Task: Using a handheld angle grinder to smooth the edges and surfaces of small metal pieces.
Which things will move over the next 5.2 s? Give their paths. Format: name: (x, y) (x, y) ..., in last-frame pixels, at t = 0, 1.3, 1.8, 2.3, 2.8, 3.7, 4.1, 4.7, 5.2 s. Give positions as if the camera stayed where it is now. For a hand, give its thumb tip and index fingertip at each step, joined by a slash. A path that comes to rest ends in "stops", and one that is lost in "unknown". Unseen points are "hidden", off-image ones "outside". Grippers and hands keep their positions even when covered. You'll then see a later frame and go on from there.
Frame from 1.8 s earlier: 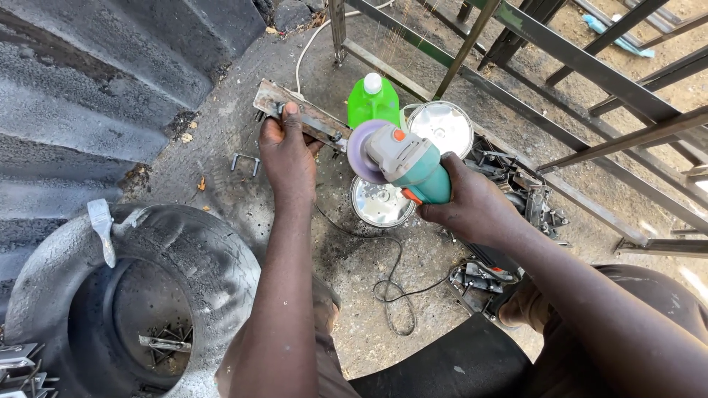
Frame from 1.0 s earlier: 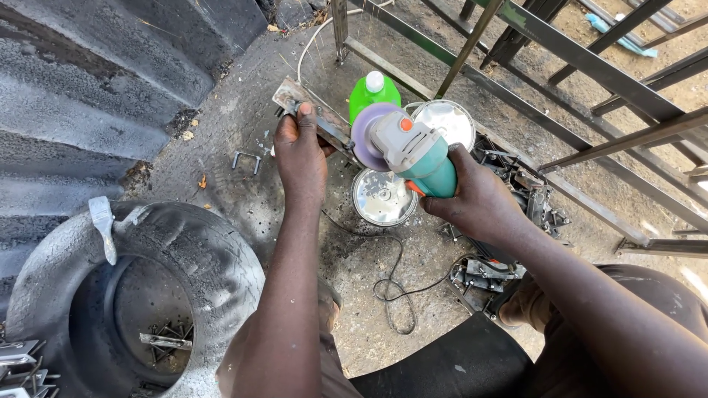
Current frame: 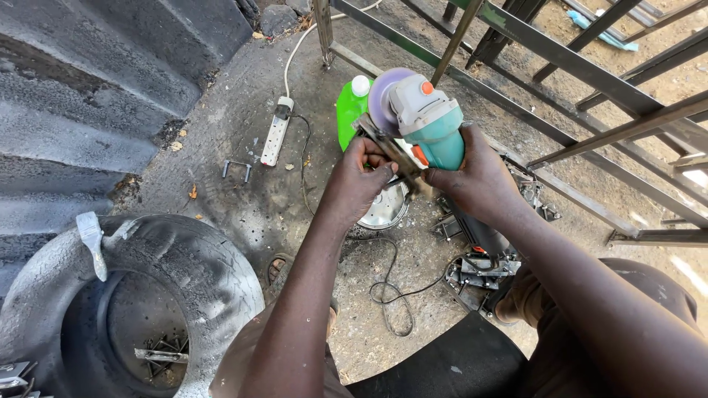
teal angle grinder: (434, 130) (486, 118) (476, 124) (485, 113) (439, 127) (418, 150) (406, 162) (396, 188) (422, 160)
metal latch plate with rods: (389, 153) (380, 188) (380, 180) (353, 158) (335, 148) (345, 157) (328, 152) (270, 128) (280, 126)
left hand: (394, 165)/(384, 151) (375, 195)/(373, 187) (370, 188)/(371, 188) (343, 158)/(345, 150) (307, 114)/(324, 125) (310, 115)/(324, 121) (291, 114)/(309, 117) (199, 89)/(249, 86) (237, 109)/(263, 103)
right hand: (420, 175)/(450, 137) (458, 148)/(482, 118) (444, 152)/(469, 121) (453, 146)/(476, 113) (428, 166)/(446, 132) (413, 192)/(433, 151) (401, 209)/(416, 165) (401, 236)/(398, 184) (415, 215)/(416, 164)

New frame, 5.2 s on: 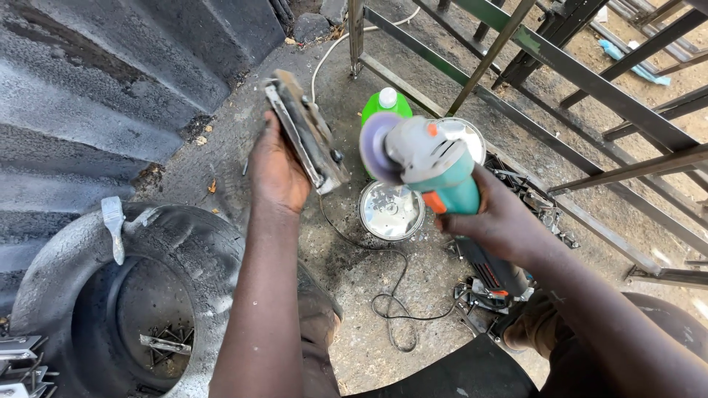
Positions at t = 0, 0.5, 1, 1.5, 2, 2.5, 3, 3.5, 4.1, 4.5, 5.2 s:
teal angle grinder: (445, 177) (451, 157) (430, 191) (438, 183) (436, 176) (430, 183) (429, 180) (429, 188) (429, 179) (431, 173) (435, 178)
metal latch plate with rods: (306, 133) (372, 174) (337, 143) (339, 150) (347, 159) (341, 159) (338, 158) (330, 150) (341, 159) (349, 166) (328, 151)
left hand: (268, 113)/(292, 109) (350, 145)/(357, 145) (326, 125)/(335, 123) (326, 122)/(338, 120) (328, 134)/(339, 133) (330, 134)/(346, 135) (324, 139)/(337, 140) (328, 130)/(339, 131) (340, 133)/(351, 134) (343, 142)/(355, 140) (315, 138)/(328, 132)
right hand: (434, 231)/(437, 180) (436, 210)/(453, 163) (427, 232)/(419, 188) (429, 228)/(423, 188) (427, 223)/(433, 174) (425, 226)/(431, 180) (424, 226)/(430, 179) (426, 229)/(432, 184) (422, 227)/(422, 175) (425, 223)/(424, 172) (427, 223)/(426, 173)

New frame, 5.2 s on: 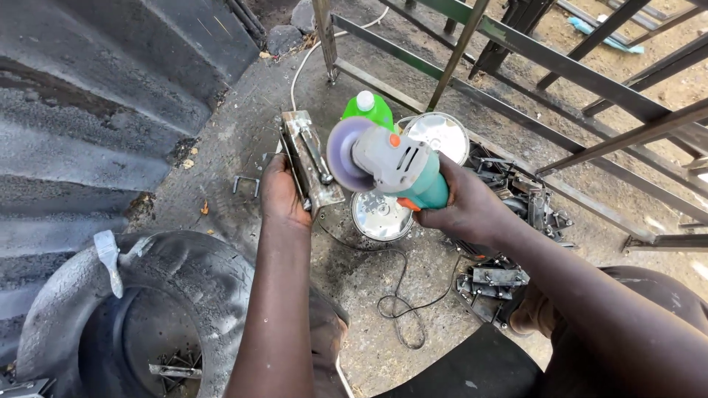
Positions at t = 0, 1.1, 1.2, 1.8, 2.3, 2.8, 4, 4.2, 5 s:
teal angle grinder: (416, 177) (410, 182) (411, 184) (409, 204) (415, 206) (418, 186) (432, 156) (423, 169) (436, 150)
metal latch plate with rods: (310, 161) (297, 159) (288, 159) (272, 148) (285, 144) (303, 151) (358, 164) (346, 163) (327, 158)
left hand: (295, 150)/(308, 142) (287, 153)/(292, 146) (270, 148)/(276, 142) (250, 127)/(257, 122) (257, 127)/(263, 124) (278, 125)/(289, 126) (327, 127)/(350, 135) (296, 133)/(334, 137) (286, 129)/(310, 123)
right hand: (414, 222)/(407, 172) (413, 221)/(418, 176) (417, 221)/(421, 183) (415, 248)/(399, 208) (422, 254)/(402, 208) (419, 235)/(409, 191) (428, 197)/(450, 153) (426, 208)/(441, 166) (428, 191)/(447, 148)

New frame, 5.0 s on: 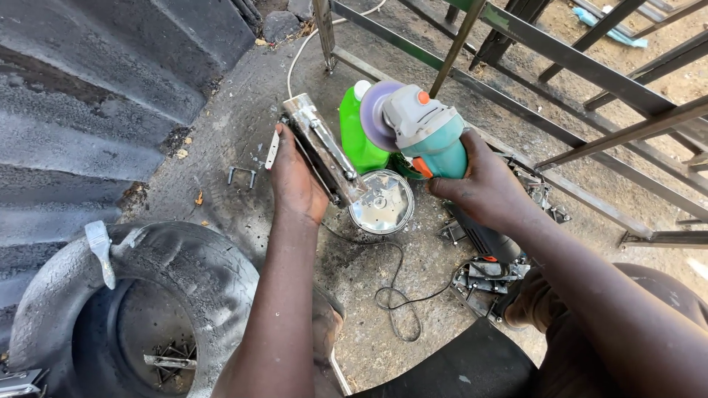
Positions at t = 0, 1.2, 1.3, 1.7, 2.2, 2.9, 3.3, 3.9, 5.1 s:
teal angle grinder: (435, 144) (411, 188) (410, 190) (418, 185) (408, 190) (409, 190) (418, 168) (415, 169) (402, 177)
metal latch plate with rods: (323, 150) (294, 138) (297, 136) (316, 136) (302, 135) (284, 139) (286, 134) (288, 138) (267, 146)
left hand: (280, 120)/(306, 114) (235, 127)/(269, 108) (249, 124)/(273, 114) (284, 118)/(307, 109) (235, 116)/(282, 99) (214, 113)/(242, 98) (206, 109)/(243, 94) (211, 114)/(246, 96) (218, 115)/(240, 117)
right hand: (425, 186)/(446, 142) (409, 219)/(400, 198) (408, 225)/(397, 205) (415, 223)/(401, 203) (409, 226)/(397, 208) (407, 224)/(398, 193) (413, 201)/(419, 172) (411, 202)/(417, 169) (407, 218)/(420, 178)

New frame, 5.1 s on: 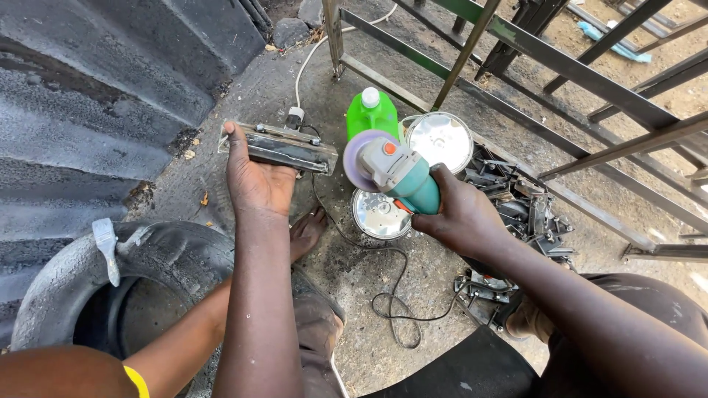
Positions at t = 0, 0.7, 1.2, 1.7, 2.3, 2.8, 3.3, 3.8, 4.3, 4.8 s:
teal angle grinder: (409, 182) (407, 186) (402, 190) (400, 195) (403, 193) (401, 199) (450, 178) (591, 159) (558, 161) (553, 159)
metal latch plate with rods: (279, 148) (289, 147) (307, 158) (317, 160) (265, 157) (202, 271) hidden hidden hidden hidden
left hand: (233, 116)/(253, 120) (272, 123)/(264, 128) (293, 123)/(284, 134) (310, 125)/(299, 135) (239, 125)/(238, 134) (175, 260)/(182, 253) (120, 298)/(119, 297) (427, 249)/(413, 244) (493, 228)/(478, 228) (476, 224)/(467, 232)
right hand: (414, 223)/(427, 184) (414, 223)/(428, 180) (418, 224)/(425, 181) (417, 225)/(424, 187) (421, 229)/(426, 182) (404, 235)/(404, 202) (444, 209)/(443, 181) (555, 190)/(566, 165) (539, 185)/(533, 183) (538, 181)/(530, 172)

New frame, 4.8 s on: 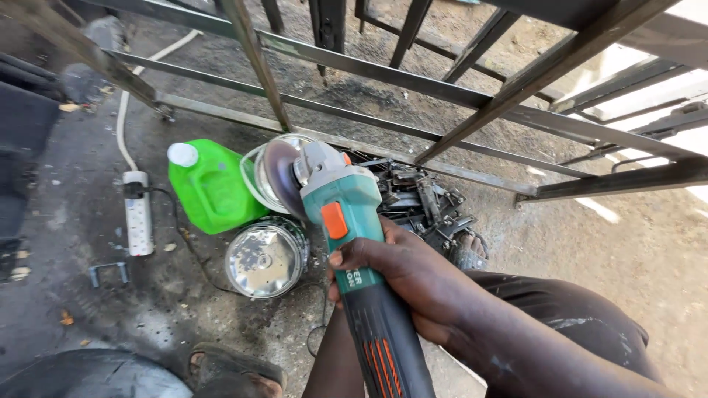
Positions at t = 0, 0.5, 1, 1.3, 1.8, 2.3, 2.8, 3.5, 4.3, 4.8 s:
teal angle grinder: (352, 219) (342, 224) (329, 215) (332, 217) (265, 248) (250, 298) (257, 294) (252, 291) (251, 248) (246, 239)
dark metal latch plate with rods: hidden hidden hidden (208, 276) (146, 254) (122, 250) (134, 255) (133, 269) (177, 263) (222, 283)
left hand: (371, 232)/(369, 240) (314, 252)/(325, 262) (282, 245)/(313, 258) (172, 252)/(219, 257) (65, 243)/(111, 214) (55, 246)/(94, 214) (80, 241)/(114, 217) (68, 241)/(107, 223) (108, 237)/(141, 225) (184, 234)/(211, 238)
right hand: (334, 263)/(338, 236) (317, 272)/(323, 237) (305, 258)/(311, 232) (305, 268)/(317, 234) (248, 298)/(267, 262) (238, 355)/(243, 302) (248, 354)/(245, 298) (246, 351)/(246, 299) (245, 313)/(254, 254) (247, 293)/(257, 220)

